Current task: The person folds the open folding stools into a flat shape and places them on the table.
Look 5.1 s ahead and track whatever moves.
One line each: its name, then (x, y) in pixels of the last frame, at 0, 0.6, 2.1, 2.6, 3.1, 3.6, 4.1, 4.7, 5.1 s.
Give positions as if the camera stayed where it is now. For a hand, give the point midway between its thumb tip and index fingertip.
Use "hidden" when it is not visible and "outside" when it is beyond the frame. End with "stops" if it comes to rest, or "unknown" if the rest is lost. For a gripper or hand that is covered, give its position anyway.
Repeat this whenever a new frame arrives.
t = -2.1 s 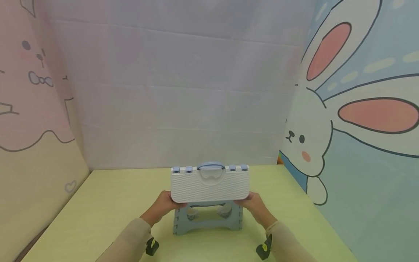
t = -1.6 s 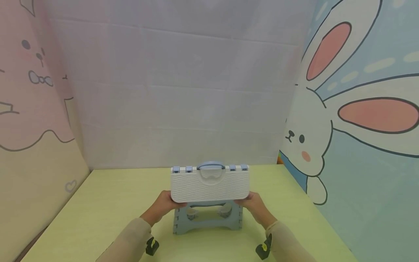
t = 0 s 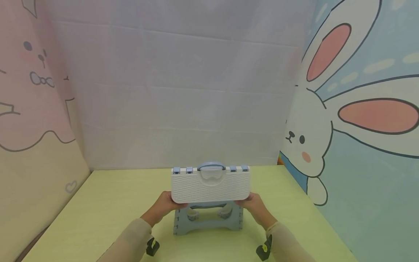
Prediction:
left hand: (187, 200) (186, 200) (187, 200) (187, 200) (187, 200) (187, 201) (183, 204) (179, 196) (182, 197)

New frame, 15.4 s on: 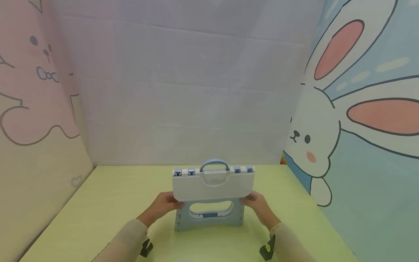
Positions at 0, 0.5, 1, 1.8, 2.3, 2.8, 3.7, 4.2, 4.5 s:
blue and white folding stool: (212, 198) (212, 200) (212, 204) (211, 208) (211, 209) (212, 212) (212, 215) stops
left hand: (184, 200) (184, 203) (183, 206) (182, 210) (183, 210) (184, 212) (184, 216) (183, 218) (183, 219)
right hand: (238, 195) (239, 198) (240, 200) (238, 203) (239, 203) (239, 206) (238, 211) (237, 213) (237, 216)

